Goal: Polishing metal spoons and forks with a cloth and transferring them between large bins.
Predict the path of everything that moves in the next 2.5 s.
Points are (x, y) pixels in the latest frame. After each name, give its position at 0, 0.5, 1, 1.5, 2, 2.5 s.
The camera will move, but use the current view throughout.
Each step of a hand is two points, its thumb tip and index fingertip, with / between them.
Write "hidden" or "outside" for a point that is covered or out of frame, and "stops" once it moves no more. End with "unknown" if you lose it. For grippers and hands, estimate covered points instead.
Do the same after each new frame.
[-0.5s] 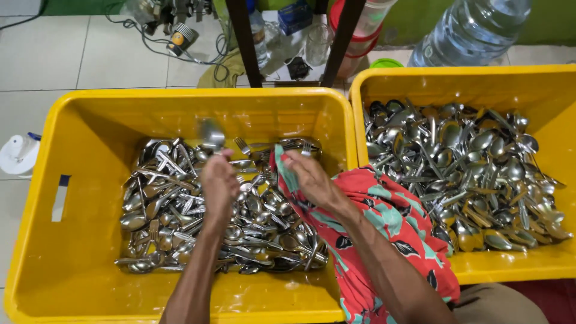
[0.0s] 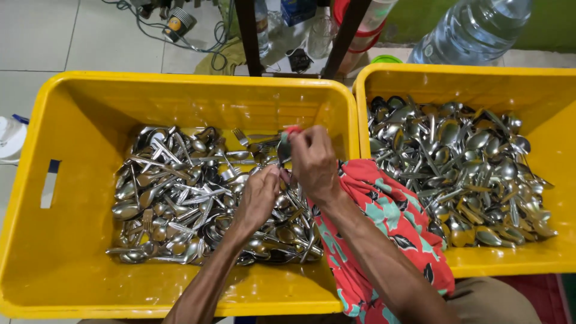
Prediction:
metal fork: (245, 142) (245, 142) (245, 142) (245, 142) (238, 144) (231, 147)
left hand: (271, 170)/(283, 185) (268, 173)/(276, 174) (304, 118)/(312, 99) (229, 156)/(228, 156) (233, 149)/(235, 138) (218, 165)/(223, 165)
right hand: (295, 136)/(296, 140) (304, 146)/(300, 142) (284, 184)/(290, 179) (283, 175)/(282, 169) (287, 173)/(283, 167) (288, 166)/(283, 157)

